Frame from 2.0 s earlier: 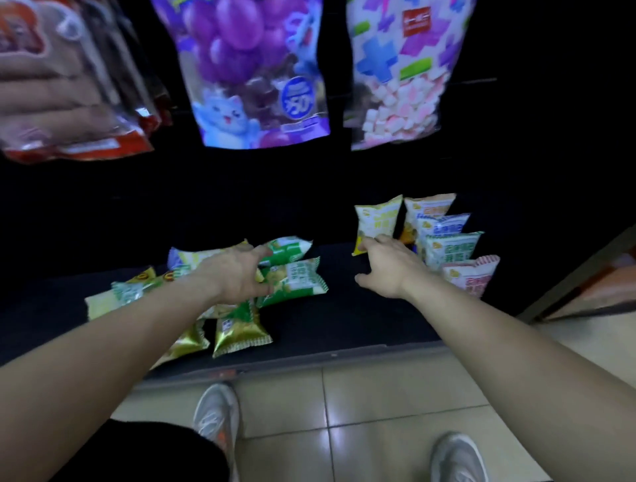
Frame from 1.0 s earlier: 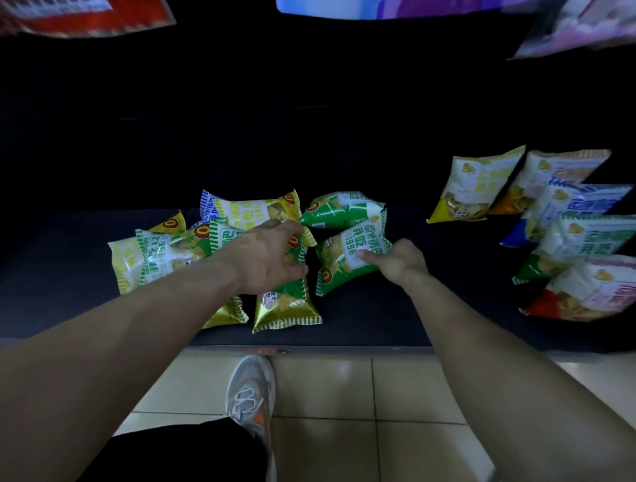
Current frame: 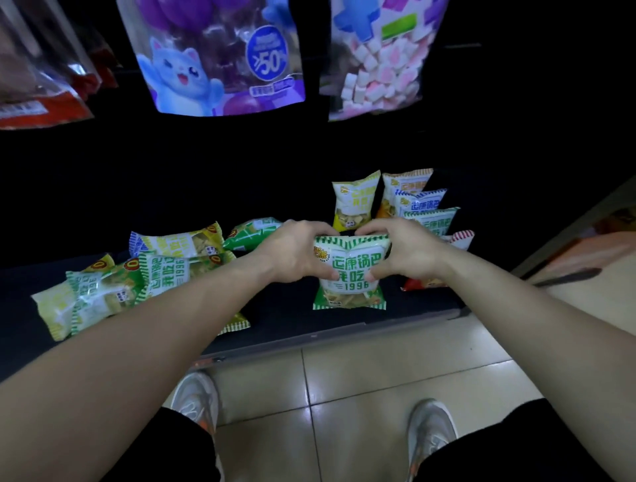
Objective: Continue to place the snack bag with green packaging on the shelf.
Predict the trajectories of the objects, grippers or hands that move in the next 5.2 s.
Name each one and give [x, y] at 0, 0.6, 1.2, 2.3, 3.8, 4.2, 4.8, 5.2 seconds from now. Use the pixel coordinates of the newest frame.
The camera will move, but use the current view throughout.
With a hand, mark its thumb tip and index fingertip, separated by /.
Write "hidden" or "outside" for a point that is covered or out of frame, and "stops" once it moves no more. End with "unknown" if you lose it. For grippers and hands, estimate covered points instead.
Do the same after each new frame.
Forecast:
green and white snack bag: [351, 271] [365, 228] [370, 225] [368, 219] stops
green and white snack bag: [179, 272] [179, 272] [179, 272] [179, 272] [222, 256] [324, 266] [376, 251] [381, 252]
left hand: [341, 276]/[337, 232] [362, 231]/[347, 201] [363, 226]/[355, 202] [183, 298]/[166, 260] [197, 264]/[191, 223] [323, 276]/[309, 222] [373, 256]/[367, 225] [377, 254]/[369, 225]
right hand: [364, 279]/[356, 232] [424, 247]/[430, 231] [412, 240]/[416, 226] [268, 284]/[275, 252] [218, 292]/[234, 229] [367, 262]/[382, 219] [430, 270]/[438, 241] [422, 267]/[430, 238]

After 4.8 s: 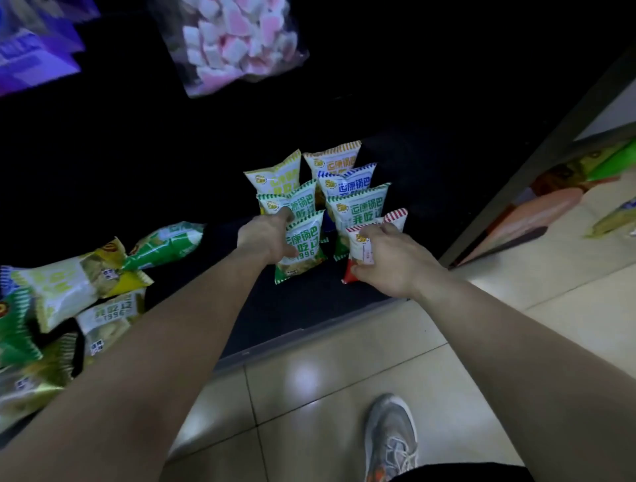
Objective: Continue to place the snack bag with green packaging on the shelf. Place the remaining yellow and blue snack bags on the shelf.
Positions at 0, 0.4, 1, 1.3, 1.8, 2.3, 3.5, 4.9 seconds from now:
green and white snack bag: [165, 245] [165, 245] [165, 245] [165, 245] [158, 246] [171, 256] [228, 307] [323, 278]
left hand: [297, 253]/[288, 218] [303, 249]/[291, 217] [190, 262]/[182, 209] [85, 312]/[70, 260] [65, 303]/[44, 270] [73, 307]/[57, 275] [214, 313]/[215, 242] [315, 281]/[303, 249]
right hand: [350, 267]/[361, 229] [341, 266]/[352, 227] [268, 277]/[279, 230] [193, 290]/[198, 246] [168, 246]/[177, 220] [169, 250]/[209, 247] [247, 315]/[227, 256] [370, 280]/[380, 245]

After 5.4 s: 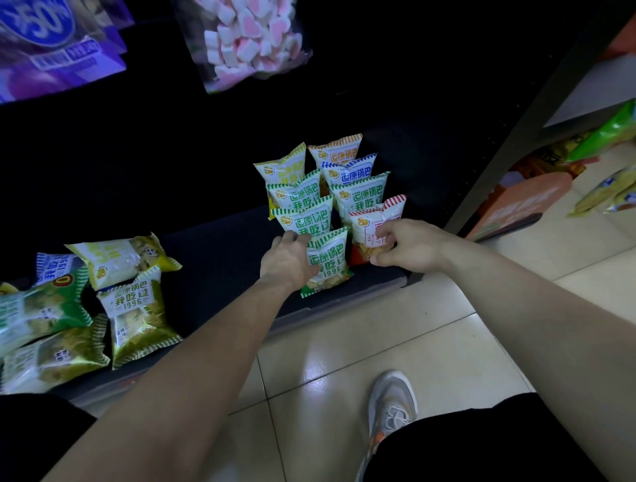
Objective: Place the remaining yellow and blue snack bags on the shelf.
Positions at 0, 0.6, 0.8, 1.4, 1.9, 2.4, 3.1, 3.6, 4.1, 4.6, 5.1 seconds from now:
gold and white snack bag: [138, 316] [138, 316] [138, 316] [138, 316] [134, 317] [147, 293] [210, 238] [225, 211] [231, 198] stops
left hand: [319, 264]/[306, 232] [245, 254]/[230, 210] [155, 289]/[146, 239] [36, 361]/[29, 322] [47, 335]/[42, 303] [68, 324]/[55, 274] [198, 260]/[182, 212] [223, 221]/[205, 188] [223, 208]/[205, 175] [219, 200]/[207, 169] [212, 202]/[207, 178]
right hand: [368, 259]/[377, 229] [299, 264]/[310, 239] [226, 283]/[239, 253] [128, 326]/[157, 303] [116, 333]/[159, 301] [146, 325]/[175, 276] [226, 263]/[236, 206] [286, 206]/[292, 189] [280, 204]/[284, 190] [279, 206]/[284, 192] [264, 209]/[269, 194]

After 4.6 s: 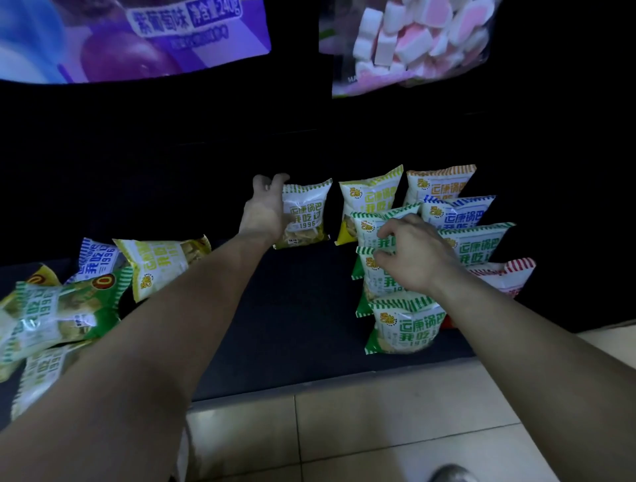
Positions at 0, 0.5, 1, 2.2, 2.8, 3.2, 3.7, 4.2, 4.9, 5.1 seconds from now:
yellow and white snack bag: [161, 262] [161, 262] [161, 262] [190, 318] [233, 317] [287, 266] [315, 255] [315, 251] [310, 243] [310, 243]
left hand: [290, 218]/[284, 179] [284, 220]/[283, 189] [132, 287]/[130, 246] [72, 314]/[68, 273] [206, 330]/[212, 275] [284, 273]/[273, 234] [316, 253]/[309, 220] [311, 235]/[299, 199] [14, 359]/[1, 301] outside
right hand: [374, 249]/[379, 229] [355, 250]/[361, 229] [250, 283]/[261, 253] [170, 335]/[196, 296] [190, 363]/[236, 266] [374, 291]/[385, 248] [376, 272]/[385, 240] [368, 273]/[378, 239] [157, 333]/[179, 280] [105, 366]/[130, 320]

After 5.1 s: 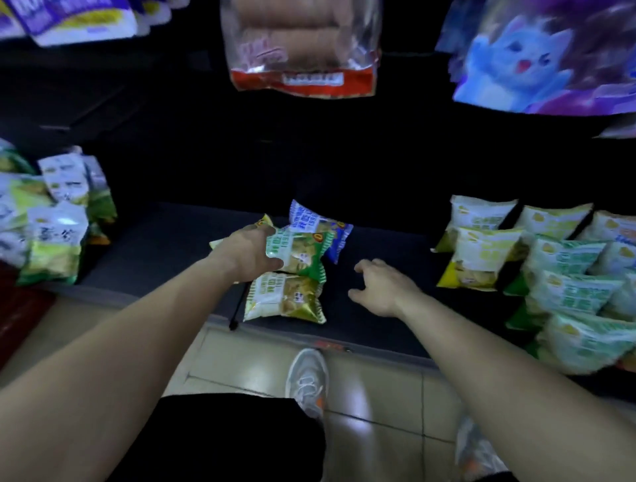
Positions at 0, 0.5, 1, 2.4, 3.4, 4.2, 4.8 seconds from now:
green and white snack bag: [295, 252] [285, 251] [311, 239] [496, 293] stops
left hand: [284, 262]/[270, 227] [259, 268]/[248, 240] [268, 254]/[256, 224] [489, 300]/[489, 259] [496, 282]/[492, 235] [240, 299]/[223, 262] [254, 284]/[246, 258]
right hand: [347, 290]/[357, 266] [290, 253]/[307, 227] [316, 259]/[326, 220] [585, 282]/[597, 257] [573, 281]/[580, 253] [314, 283]/[318, 256] [282, 314]/[297, 284]

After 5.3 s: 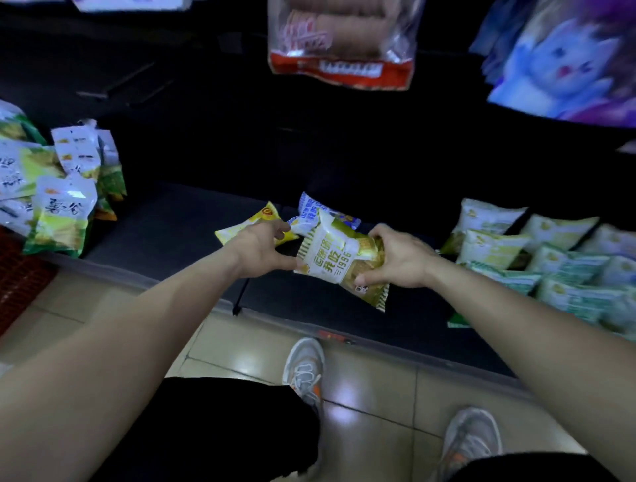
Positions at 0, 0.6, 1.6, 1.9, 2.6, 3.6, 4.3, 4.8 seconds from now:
gold and white snack bag: [343, 258] [505, 279] [507, 339] [510, 340] [499, 339] stops
blue and white snack bag: [320, 213] [320, 213] [320, 213] [320, 213] [320, 213] [318, 225] [381, 226] [418, 227]
left hand: [304, 264]/[289, 227] [503, 294]/[480, 237] [511, 349]/[502, 302] [513, 347]/[506, 297] [428, 281]/[418, 230] [299, 255]/[288, 239] [375, 245]/[366, 212] [408, 232]/[409, 198]
right hand: [352, 284]/[364, 238] [532, 292]/[543, 254] [621, 319]/[627, 298] [623, 322]/[625, 299] [501, 290]/[504, 260] [322, 239]/[341, 220] [389, 263]/[394, 218] [486, 245]/[493, 232]

